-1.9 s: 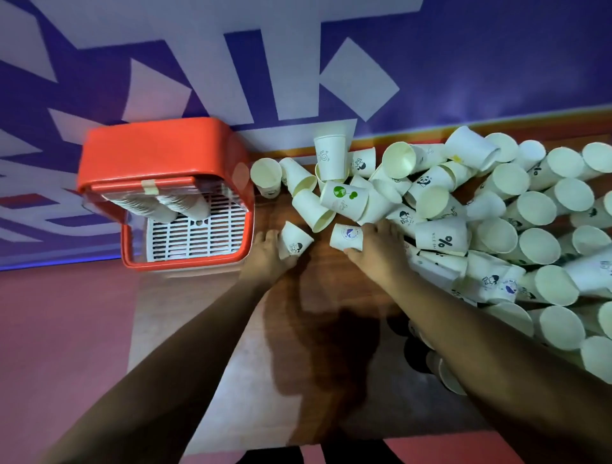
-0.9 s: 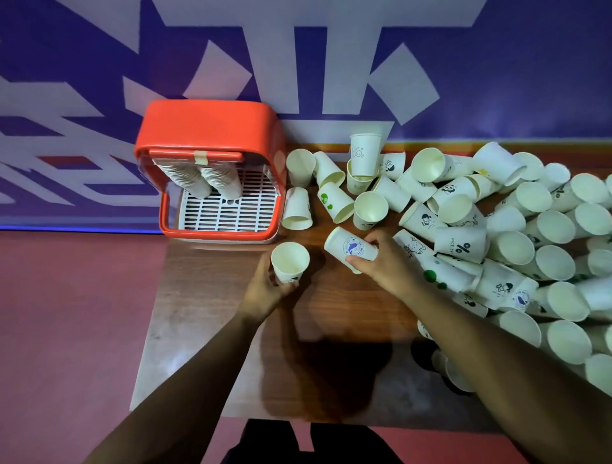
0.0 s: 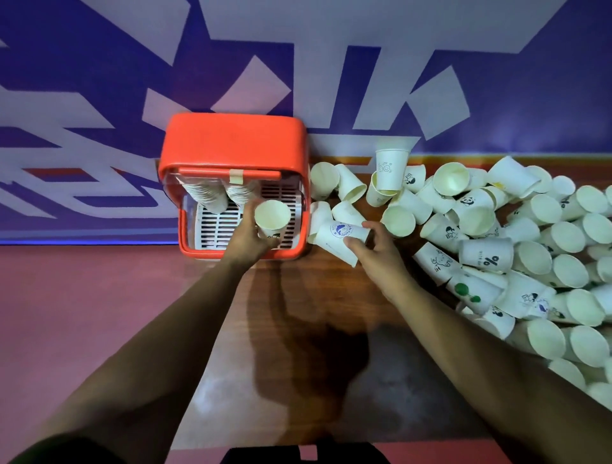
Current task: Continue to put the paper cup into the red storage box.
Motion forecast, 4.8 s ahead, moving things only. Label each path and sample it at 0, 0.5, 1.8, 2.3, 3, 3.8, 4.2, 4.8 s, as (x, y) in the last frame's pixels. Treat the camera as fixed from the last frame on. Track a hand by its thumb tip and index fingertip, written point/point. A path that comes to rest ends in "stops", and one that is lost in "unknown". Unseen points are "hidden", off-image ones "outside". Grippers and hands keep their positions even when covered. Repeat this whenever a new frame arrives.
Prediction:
white paper cup with blue round logo: (344, 234) (317, 224) (285, 231) (283, 231) (283, 231) hidden hidden hidden
white paper cup with green leaf print: (348, 213) (348, 213) (348, 213) (348, 213) (360, 237) (278, 222) (280, 229) hidden
white paper cup with small black drawing: (398, 221) (398, 221) (398, 221) (398, 221) (397, 224) (352, 221) (339, 218) (288, 219)
left hand: (279, 241)/(263, 203) (279, 245)/(267, 206) (267, 233)/(268, 221) (333, 241)/(339, 219) (362, 236)/(373, 215) (285, 236)/(272, 206) (281, 247)/(272, 214) (259, 222)/(258, 206)
right hand: (347, 238)/(362, 222) (316, 229)/(334, 217) (281, 247)/(298, 211) (394, 238)/(408, 221) (405, 239)/(405, 236) (353, 232)/(355, 225) (333, 228)/(351, 202) (286, 231)/(301, 194)

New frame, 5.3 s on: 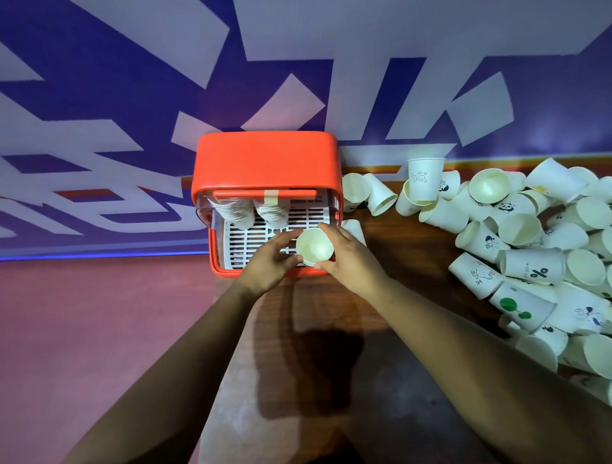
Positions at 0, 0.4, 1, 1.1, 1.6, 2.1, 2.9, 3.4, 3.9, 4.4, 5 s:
white paper cup with line drawing: (475, 275) (475, 275) (475, 275) (475, 275) (476, 284) (406, 253) (315, 233) (316, 246) hidden hidden hidden
white paper cup with green dots: (522, 306) (522, 306) (522, 306) (521, 303) (530, 302) (485, 266) (399, 241) (364, 228) (325, 241) (318, 246) (317, 246)
left hand: (300, 257)/(304, 233) (306, 254)/(306, 244) (470, 294)/(468, 264) (474, 296)/(476, 258) (473, 293)/(480, 264) (411, 276)/(402, 228) (325, 252)/(310, 215) (323, 263)/(307, 226) (304, 246)/(300, 229) (306, 262)/(306, 231) (311, 268)/(306, 246)
right hand: (316, 264)/(321, 221) (372, 260)/(387, 228) (531, 322)/(550, 296) (526, 327)/(542, 298) (535, 328)/(553, 290) (488, 285)/(510, 253) (405, 248)/(412, 216) (362, 239)/(382, 202) (320, 263)/(332, 215) (318, 265)/(325, 223) (393, 281)/(404, 253)

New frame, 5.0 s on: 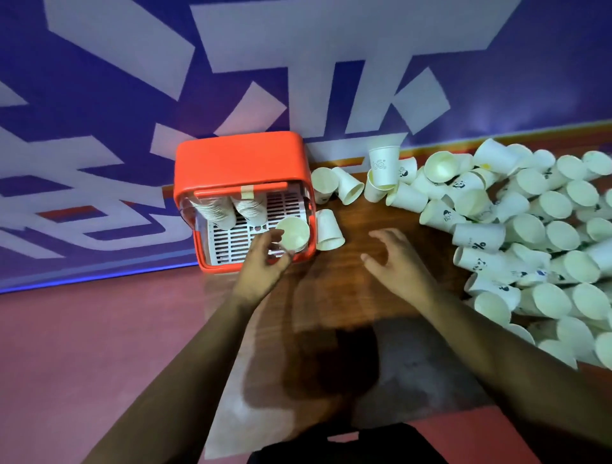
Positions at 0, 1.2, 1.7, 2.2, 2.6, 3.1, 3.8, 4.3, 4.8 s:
white paper cup with green dots: hidden (517, 345) (518, 335) (327, 259) (275, 229) (291, 222) (288, 235) hidden hidden
plain white paper cup: hidden (551, 360) (562, 328) (435, 258) (361, 236) (344, 227) (318, 213) (283, 235) (286, 234)
left hand: (290, 253)/(284, 234) (509, 361)/(503, 349) (501, 341)/(502, 336) (338, 275)/(319, 259) (292, 244)/(262, 215) (301, 235)/(283, 204) (288, 252)/(270, 218) (274, 243)/(270, 219) (274, 244)/(263, 227)
right hand: (362, 254)/(370, 230) (579, 398)/(577, 396) (578, 357)/(594, 356) (446, 272)/(451, 271) (361, 246)/(370, 224) (344, 234)/(354, 215) (314, 225)/(328, 188) (289, 250)/(286, 211) (313, 248)/(317, 215)

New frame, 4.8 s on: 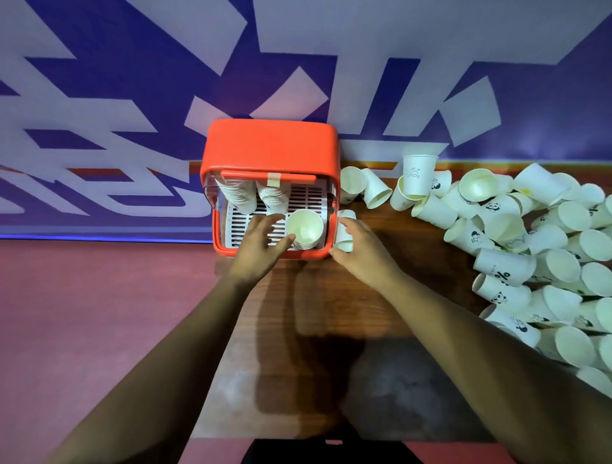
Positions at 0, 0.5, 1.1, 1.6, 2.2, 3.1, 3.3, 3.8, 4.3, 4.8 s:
white paper cup: (493, 343) (493, 343) (501, 344) (494, 345) (411, 267) (305, 226) (303, 227) hidden hidden hidden
white paper cup: hidden hidden (602, 391) (584, 388) (533, 289) (366, 221) (343, 208) (312, 218) (311, 225) (309, 227)
left hand: (292, 237)/(283, 218) (439, 301)/(433, 285) (519, 374)/(510, 328) (530, 377)/(497, 326) (436, 286)/(414, 245) (320, 242)/(298, 207) (306, 239)/(288, 205) (299, 220)/(295, 206) (300, 234)/(297, 214) (410, 301)/(409, 286)
right hand: (330, 247)/(340, 214) (534, 309)/(545, 290) (607, 404)/outside (598, 419)/(600, 427) (543, 309)/(553, 308) (366, 226)/(384, 192) (342, 217)/(360, 181) (309, 237)/(321, 198) (310, 239)/(324, 204) (501, 321)/(513, 312)

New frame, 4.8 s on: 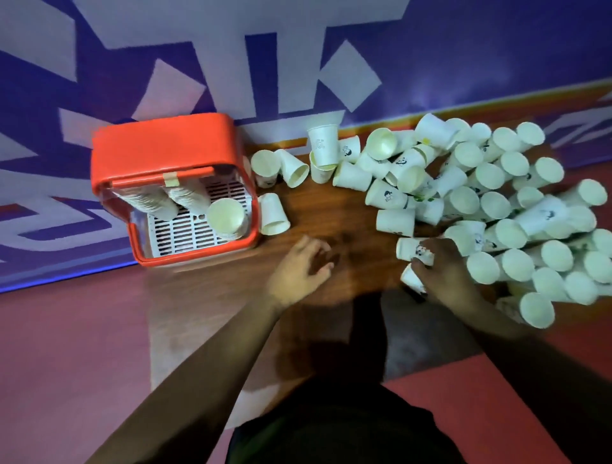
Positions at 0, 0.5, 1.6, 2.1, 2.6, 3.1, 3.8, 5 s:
white paper cup with black cartoon face: (414, 278) (420, 289) (368, 252) (222, 218) (216, 208) (219, 218) hidden hidden
white paper cup with black lettering: (482, 268) (482, 268) (461, 255) (335, 213) (278, 190) (229, 202) (230, 213) (236, 215)
white paper cup with panda print: (414, 250) (414, 250) (414, 250) (414, 250) (414, 250) (414, 250) (414, 250) (432, 254)
left hand: (330, 265)/(328, 252) (417, 299)/(433, 270) (393, 252)/(366, 225) (234, 230)/(205, 209) (228, 223)/(199, 194) (207, 222)/(195, 198) (217, 225)/(215, 210) (435, 265)/(433, 239)
right hand: (414, 263)/(425, 251) (442, 294)/(445, 290) (463, 274)/(470, 271) (337, 219)/(342, 198) (276, 192)/(297, 155) (223, 217)/(237, 172) (225, 230)/(241, 196) (464, 259)/(466, 250)

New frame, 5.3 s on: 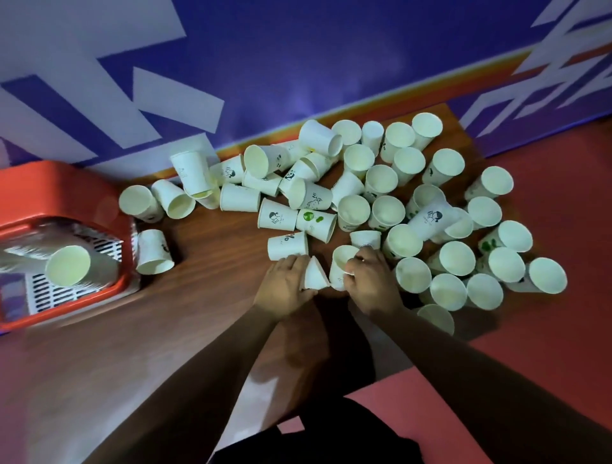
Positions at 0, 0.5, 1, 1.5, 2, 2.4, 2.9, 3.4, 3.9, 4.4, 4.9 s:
white paper cup with panda print: (315, 275) (165, 256) (34, 264) (68, 265) hidden hidden hidden hidden hidden hidden hidden
white paper cup with small dark print: (344, 266) (259, 224) (117, 236) (66, 238) (34, 265) (85, 261) (79, 248) (84, 234) stops
white paper cup with percent sign: (288, 246) (288, 246) (288, 246) (288, 246) (288, 246) (288, 246) (288, 246) (288, 246) (288, 246) (288, 246) (292, 273)
left hand: (316, 290)/(306, 255) (172, 261)/(141, 228) (48, 277)/outside (66, 284)/(49, 252) (75, 290)/(66, 262) (76, 291)/(67, 266) (70, 276)/(70, 257) (76, 267)/(79, 246) (67, 271)/(70, 256) (215, 285)/(219, 269) (284, 290)/(284, 254)
right hand: (351, 278)/(353, 275) (259, 239)/(266, 238) (107, 248)/(113, 237) (50, 245)/(66, 214) (28, 293)/(25, 243) (81, 288)/(87, 251) (86, 269)/(95, 255) (93, 259)/(99, 231) (101, 266)/(103, 245) (280, 273)/(291, 259) (296, 274)/(289, 267)

